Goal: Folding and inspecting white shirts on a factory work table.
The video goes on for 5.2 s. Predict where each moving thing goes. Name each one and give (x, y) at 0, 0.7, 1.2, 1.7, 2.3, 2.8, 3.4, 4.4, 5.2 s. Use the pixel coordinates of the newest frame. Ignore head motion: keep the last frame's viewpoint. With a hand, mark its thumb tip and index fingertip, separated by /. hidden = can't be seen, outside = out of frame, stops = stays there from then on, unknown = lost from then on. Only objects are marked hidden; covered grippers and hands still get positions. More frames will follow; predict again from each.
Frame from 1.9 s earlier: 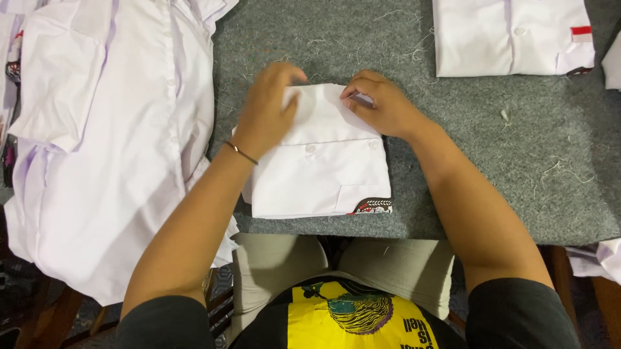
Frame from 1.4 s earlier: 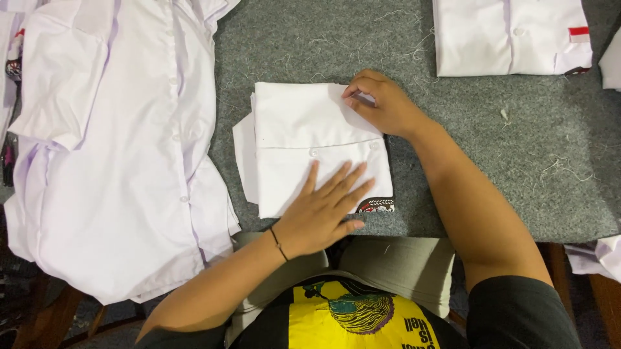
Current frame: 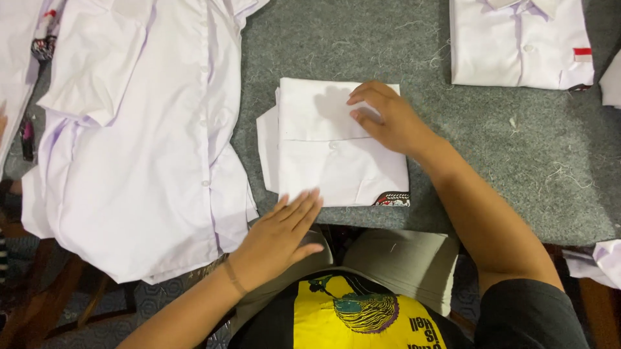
folded white collared shirt: (340, 143) (340, 143) (336, 142) (336, 143) (342, 124) (371, 123) (363, 145) stops
left hand: (324, 251)/(324, 203) (260, 186)/(256, 166) (271, 196)/(255, 184) (277, 196)/(255, 177) (279, 173)/(247, 136) (306, 148)/(264, 93) (303, 99)/(304, 90) (304, 81)/(314, 73) (306, 90)/(309, 73)
right hand: (354, 114)/(350, 105) (286, 269)/(263, 247) (303, 222)/(289, 209) (306, 216)/(290, 198) (341, 160)/(331, 121) (445, 82)/(445, 85) (410, 87)/(408, 77) (410, 78)/(410, 74) (414, 82)/(414, 59)

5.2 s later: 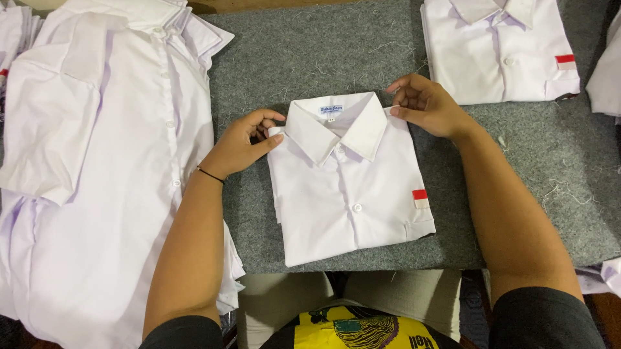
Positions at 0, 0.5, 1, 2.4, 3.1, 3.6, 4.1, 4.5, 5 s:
left hand: (278, 137)/(280, 118) (278, 140)/(280, 119) (423, 260)/(445, 235) (350, 174)/(333, 133) (318, 129)/(318, 102) (313, 118)/(297, 96) (278, 133)/(278, 130) (273, 127)/(282, 122) (276, 139)/(276, 136)
right hand: (392, 114)/(389, 90) (388, 112)/(383, 97) (367, 115)/(365, 91) (340, 149)/(343, 108) (342, 150)/(334, 131) (339, 154)/(331, 118) (323, 190)/(308, 152) (309, 267)/(283, 241) (310, 269)/(279, 242)

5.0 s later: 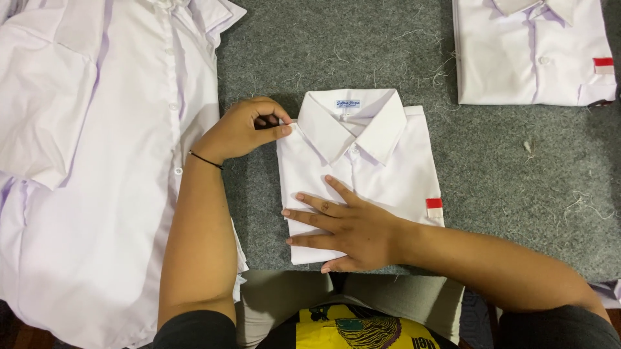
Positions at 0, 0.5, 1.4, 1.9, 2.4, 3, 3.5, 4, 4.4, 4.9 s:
folded white collared shirt: (358, 177) (358, 177) (361, 175) (366, 179) (362, 187) (361, 194) (360, 184) (360, 180) stops
left hand: (290, 130)/(290, 126) (286, 126)/(280, 133) (386, 180)/(399, 164) (394, 181)/(418, 162) (367, 222)/(362, 180) (316, 223)/(285, 181) (335, 181)/(312, 149) (293, 169)/(268, 137) (331, 170)/(320, 125) (362, 134)/(351, 134)
right hand: (321, 272)/(289, 241) (321, 272)/(288, 242) (324, 288)/(290, 257) (326, 314)/(287, 281) (363, 237)/(365, 193) (424, 216)/(429, 176) (391, 175)/(392, 141) (405, 159)/(396, 132) (404, 158)/(394, 126) (369, 131)/(367, 126)

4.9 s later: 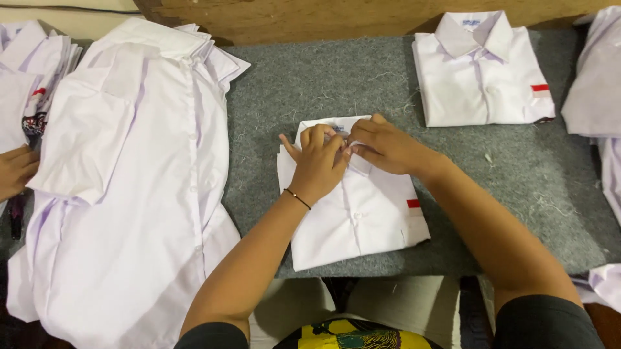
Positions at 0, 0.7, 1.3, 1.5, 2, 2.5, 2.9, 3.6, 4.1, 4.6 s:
left hand: (347, 153)/(338, 154) (339, 153)/(341, 161) (342, 152)/(337, 157) (342, 153)/(338, 159) (329, 141)/(328, 149) (323, 145)/(323, 148) (316, 131)/(309, 141) (323, 128)/(327, 114) (330, 126)/(329, 119) (335, 135)/(331, 123)
right hand: (352, 149)/(350, 146) (361, 123)/(371, 133) (343, 150)/(347, 145) (356, 135)/(359, 134) (350, 131)/(356, 128) (329, 156)/(340, 157) (332, 153)/(337, 160) (337, 124)/(336, 111) (342, 129)/(342, 122) (342, 135)/(341, 118)

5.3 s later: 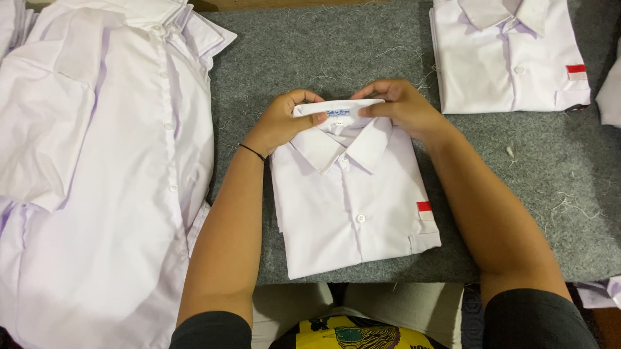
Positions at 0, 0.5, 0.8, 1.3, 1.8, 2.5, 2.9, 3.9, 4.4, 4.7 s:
folded white collared shirt: (351, 189) (353, 191) (352, 191) (350, 189) (351, 191) (351, 190) (353, 191) (348, 204) (346, 213) (344, 202)
left hand: (327, 117)/(323, 104) (312, 96)/(299, 120) (311, 98)/(304, 103) (294, 93)/(294, 87) (301, 112)/(296, 126) (336, 147)/(327, 122) (301, 144)/(273, 117) (301, 281)/(294, 236) unknown
right hand: (356, 118)/(353, 102) (362, 97)/(377, 116) (363, 94)/(384, 116) (359, 110)/(358, 101) (338, 135)/(340, 97) (340, 137)/(347, 99) (377, 119)/(392, 88) (378, 270)/(371, 226) (362, 329)/(341, 313) (346, 291)/(332, 266)

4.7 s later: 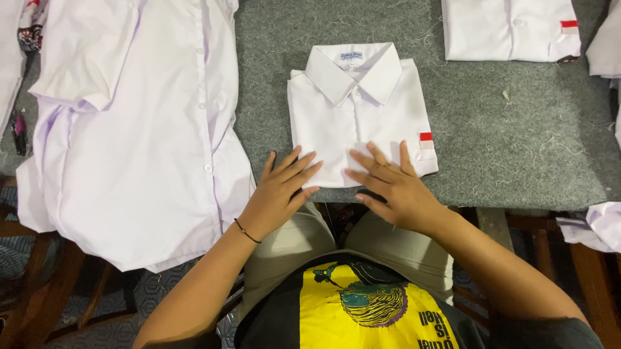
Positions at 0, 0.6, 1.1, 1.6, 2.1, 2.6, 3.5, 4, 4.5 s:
left hand: (316, 190)/(323, 166) (303, 165)/(311, 159) (319, 171)/(298, 127) (318, 176)/(295, 130) (317, 175)/(294, 131) (314, 173)/(301, 134) (312, 173)/(297, 134) (312, 173)/(297, 134) (309, 170)/(304, 149)
right hand: (356, 198)/(345, 175) (383, 170)/(360, 152) (342, 165)/(337, 150) (316, 143)/(315, 139) (329, 108)/(326, 112) (313, 116)/(312, 105) (317, 128)/(317, 126) (315, 140)/(318, 139) (258, 108)/(260, 110)

